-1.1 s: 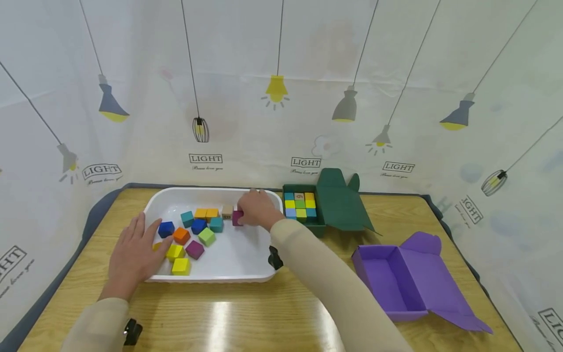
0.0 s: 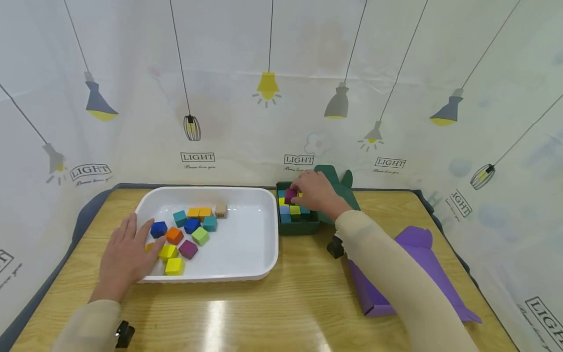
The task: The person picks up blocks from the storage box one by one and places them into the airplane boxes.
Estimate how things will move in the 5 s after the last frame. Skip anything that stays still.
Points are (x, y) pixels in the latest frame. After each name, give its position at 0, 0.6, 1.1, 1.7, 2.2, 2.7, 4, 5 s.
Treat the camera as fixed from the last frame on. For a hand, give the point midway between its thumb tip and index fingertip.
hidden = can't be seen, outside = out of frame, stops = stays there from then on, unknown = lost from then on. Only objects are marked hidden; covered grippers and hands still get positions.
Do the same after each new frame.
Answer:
magenta block: (290, 197) (299, 210) (297, 214) stops
right hand: (292, 196) (301, 209) (298, 214) (297, 214) (298, 217) (295, 211) (235, 207) (228, 214)

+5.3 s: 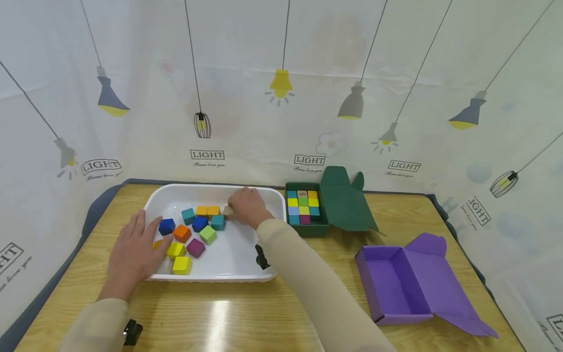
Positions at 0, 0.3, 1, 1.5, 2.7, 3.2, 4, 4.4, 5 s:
plain wooden block: (228, 211) (230, 213) (242, 206) (267, 194) (318, 203) (319, 213) (317, 216) stops
right hand: (233, 211) (237, 211) (246, 205) (270, 194) (317, 203) (319, 212) stops

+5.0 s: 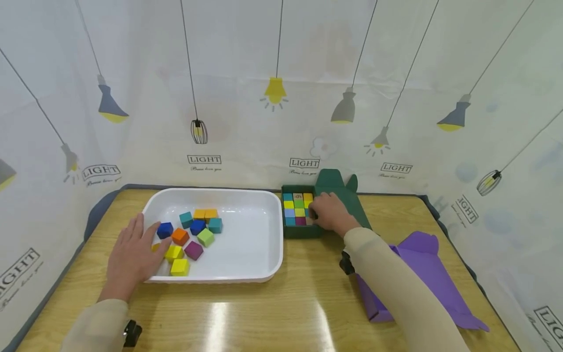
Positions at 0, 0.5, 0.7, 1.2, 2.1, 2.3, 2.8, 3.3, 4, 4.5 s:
dark green cardboard box: (318, 212) (318, 212) (318, 212) (318, 212) (318, 212) (318, 211) (323, 210) (329, 210) (339, 209) (339, 209)
right hand: (313, 218) (308, 211) (307, 207) (307, 205) (306, 209) (306, 209) (311, 209) unknown

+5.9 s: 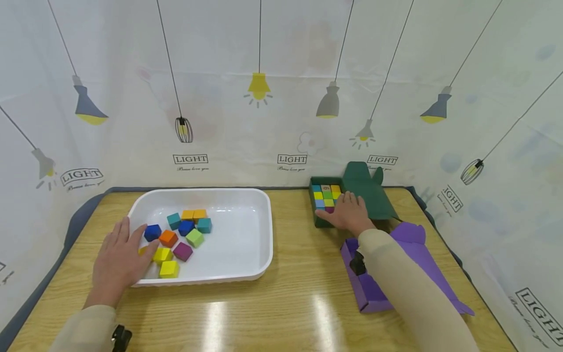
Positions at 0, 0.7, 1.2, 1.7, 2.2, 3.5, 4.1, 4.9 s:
dark green cardboard box: (345, 199) (356, 199) (359, 199) (369, 198) (377, 198) stops
purple cardboard box: (416, 254) (416, 254) (416, 254) (416, 254) (416, 254) (416, 254) (416, 254) (399, 274)
right hand: (328, 201) (341, 201) (343, 202) (354, 203) (361, 203) (364, 204) (353, 203) (362, 230)

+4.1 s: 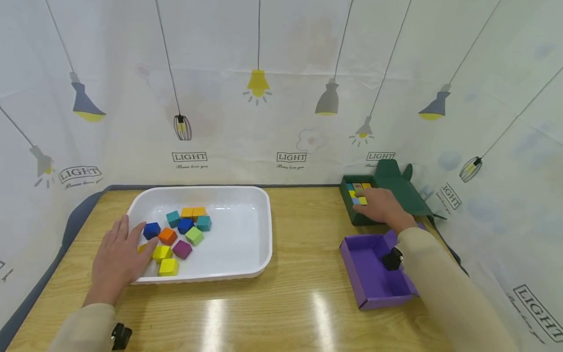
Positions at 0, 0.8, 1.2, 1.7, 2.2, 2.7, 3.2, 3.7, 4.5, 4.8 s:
purple cardboard box: (393, 274) (397, 270) (394, 268) (362, 259) (337, 255) (342, 253) (342, 253) (325, 249) (315, 246) (305, 244)
white plastic tray: (200, 234) (200, 234) (200, 234) (200, 234) (200, 234) (200, 234) (200, 234) (200, 234) (192, 234) (188, 234)
right hand: (352, 200) (361, 227) (355, 229) (328, 223) (311, 215) (336, 224) (329, 221) (311, 215) (316, 246) (300, 238)

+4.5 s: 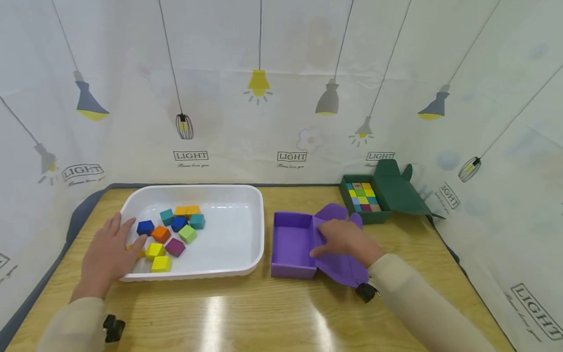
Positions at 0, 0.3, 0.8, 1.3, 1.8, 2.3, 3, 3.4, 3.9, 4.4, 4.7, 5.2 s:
purple cardboard box: (315, 244) (304, 243) (301, 234) (300, 228) stops
light green block: (187, 234) (187, 234) (187, 234) (187, 234) (187, 234) (187, 234) (187, 234) (187, 234) (187, 234) (172, 217) (171, 217) (176, 223)
right hand: (316, 244) (299, 236) (293, 230) (292, 224) unknown

